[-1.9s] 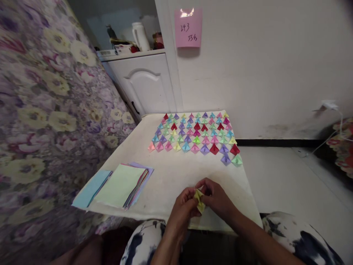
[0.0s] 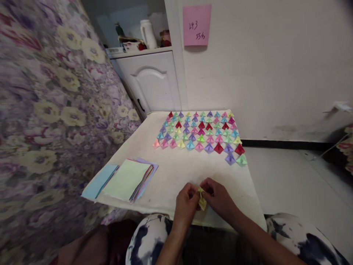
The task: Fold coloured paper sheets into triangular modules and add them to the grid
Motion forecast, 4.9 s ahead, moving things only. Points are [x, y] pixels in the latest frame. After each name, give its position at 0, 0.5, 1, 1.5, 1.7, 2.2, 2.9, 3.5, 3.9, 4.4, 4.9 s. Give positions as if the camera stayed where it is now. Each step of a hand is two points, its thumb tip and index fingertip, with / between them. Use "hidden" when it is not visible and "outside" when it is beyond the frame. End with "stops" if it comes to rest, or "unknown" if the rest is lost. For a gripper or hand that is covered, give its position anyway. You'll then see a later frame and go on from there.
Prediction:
left hand: [201, 190]/[199, 195] [200, 190]/[200, 194] [197, 190]/[201, 195] [198, 191]/[200, 196] [197, 191]/[200, 196] [197, 201]/[199, 196] [190, 210]/[200, 206] [194, 216]/[198, 205] [193, 207]/[199, 201] [196, 204]/[202, 204] [196, 204]/[202, 206]
right hand: [204, 193]/[202, 192] [204, 190]/[204, 193] [205, 190]/[204, 193] [206, 190]/[204, 193] [206, 190]/[204, 195] [208, 195]/[202, 187] [209, 191]/[201, 190] [212, 199]/[206, 199] [213, 201]/[208, 203] [207, 203]/[204, 203] [207, 200]/[205, 204]

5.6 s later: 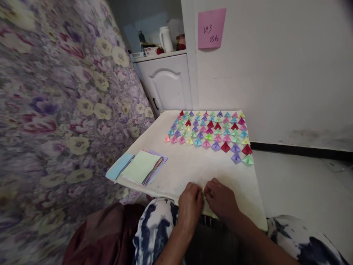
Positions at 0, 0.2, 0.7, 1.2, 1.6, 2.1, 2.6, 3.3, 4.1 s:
left hand: [198, 193]/[203, 194] [198, 193]/[203, 194] [199, 192]/[204, 194] [199, 191]/[204, 193] [200, 195]/[205, 194] [200, 196]/[205, 194] [200, 194]/[206, 194] [201, 192]/[206, 193] [199, 196]/[203, 184]

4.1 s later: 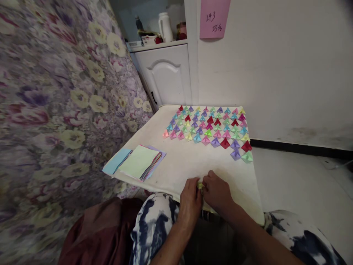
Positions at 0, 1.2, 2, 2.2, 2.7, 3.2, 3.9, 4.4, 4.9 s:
yellow folded paper module: [200, 186] [202, 187] [203, 187] [205, 188] [205, 188] [204, 188] [220, 157] [226, 149] [226, 147]
left hand: [198, 191]/[202, 179] [194, 185]/[198, 178] [196, 189]/[200, 181] [196, 192]/[200, 184] [197, 192]/[205, 190] [196, 190]/[202, 192] [213, 162]/[216, 164] [221, 153]/[223, 154] [222, 152]/[224, 154]
right hand: [206, 187]/[205, 188] [213, 192]/[211, 189] [214, 191]/[210, 187] [214, 188]/[211, 185] [216, 187]/[211, 184] [218, 184]/[213, 182] [234, 184]/[229, 183] [231, 184]/[226, 182] [229, 185]/[224, 182]

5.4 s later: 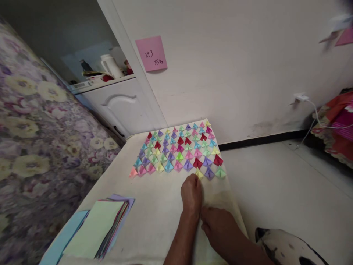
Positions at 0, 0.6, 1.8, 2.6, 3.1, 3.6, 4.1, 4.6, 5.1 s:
left hand: [196, 181]/[199, 184] [195, 186]/[198, 181] [198, 183]/[201, 183] [198, 182]/[201, 184] [198, 182]/[200, 184] [198, 184]/[199, 178] [165, 204]/[167, 209] [148, 223]/[152, 223] [103, 250]/[103, 238]
right hand: [207, 225]/[202, 222] [207, 225]/[202, 222] [206, 226]/[202, 222] [206, 225]/[202, 222] [206, 225]/[201, 222] [205, 226]/[201, 222] [202, 228]/[199, 224] [194, 232]/[193, 237] [191, 231]/[194, 235]

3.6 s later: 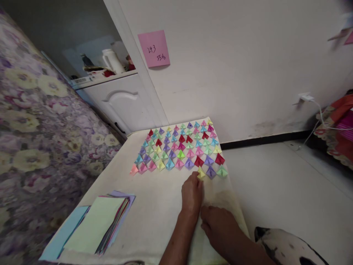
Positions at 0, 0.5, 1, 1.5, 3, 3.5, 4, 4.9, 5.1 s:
pale green paper sheet: [94, 224] [94, 224] [94, 224] [94, 224] [86, 235] [96, 229] [166, 228] [164, 241] [166, 234]
left hand: [199, 182]/[201, 176] [166, 202]/[168, 207] [148, 220]/[152, 220] [104, 246]/[104, 234] [93, 249]/[98, 248] [94, 248]/[102, 241] outside/[163, 257] [146, 236]/[152, 222] [148, 231]/[148, 217]
right hand: [207, 224]/[203, 220] [203, 226]/[200, 222] [195, 230]/[194, 235] [192, 229]/[195, 233] [189, 228]/[195, 232] [179, 233]/[187, 240] [186, 203]/[171, 217] [173, 236]/[172, 232] [177, 229]/[174, 213]

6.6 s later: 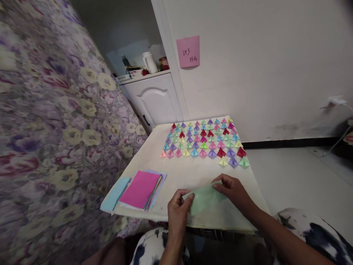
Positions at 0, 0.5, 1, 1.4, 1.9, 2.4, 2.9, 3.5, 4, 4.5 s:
pale green paper sheet: [205, 197] [205, 197] [213, 203] [203, 199] [202, 197] [197, 192] [189, 187] [194, 183] [197, 181] [197, 182]
left hand: [192, 194]/[191, 195] [194, 195]/[192, 197] [208, 206]/[206, 206] [201, 195]/[200, 197] [204, 195]/[206, 191] [201, 193]/[204, 193] [195, 188]/[196, 182] [200, 187]/[202, 183] [211, 192]/[208, 182] [204, 187]/[205, 188]
right hand: [214, 185]/[214, 186] [213, 191]/[212, 188] [215, 189]/[212, 180] [208, 200]/[205, 184] [209, 195]/[206, 182] [209, 194]/[206, 183] [214, 193]/[207, 185] [213, 190]/[211, 190] [214, 183]/[218, 187] [213, 187]/[217, 189]

